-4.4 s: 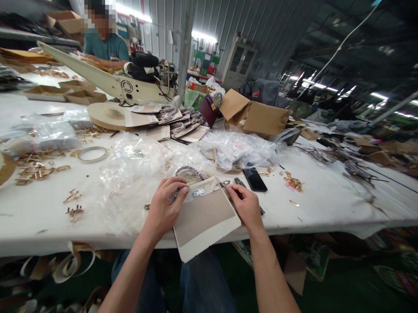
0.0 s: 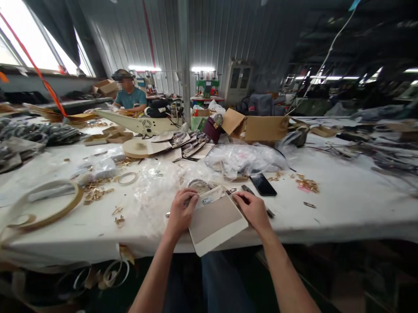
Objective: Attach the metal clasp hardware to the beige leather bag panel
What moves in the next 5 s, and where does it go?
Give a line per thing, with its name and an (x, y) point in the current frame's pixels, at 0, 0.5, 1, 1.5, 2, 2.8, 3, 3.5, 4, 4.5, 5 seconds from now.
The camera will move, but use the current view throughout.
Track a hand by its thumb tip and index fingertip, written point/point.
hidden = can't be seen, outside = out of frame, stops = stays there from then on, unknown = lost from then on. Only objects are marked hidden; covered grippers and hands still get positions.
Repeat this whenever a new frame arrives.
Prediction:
left hand: (197, 195)/(201, 200) (196, 195)/(200, 200) (192, 191)/(199, 197) (195, 193)/(199, 195) (194, 193)/(198, 197) (191, 192)/(195, 197) (190, 192)/(196, 197) (191, 192)/(195, 198) (191, 192)/(195, 198) (194, 193)/(195, 197) (219, 200)/(219, 196)
right hand: (234, 195)/(233, 196) (233, 195)/(232, 196) (234, 196)/(233, 197) (233, 198)/(234, 197) (232, 197)/(230, 196) (209, 200)/(203, 203) (210, 201)/(202, 201) (211, 200)/(203, 203) (213, 197)/(205, 199) (227, 188)/(217, 190) (220, 195)/(216, 196)

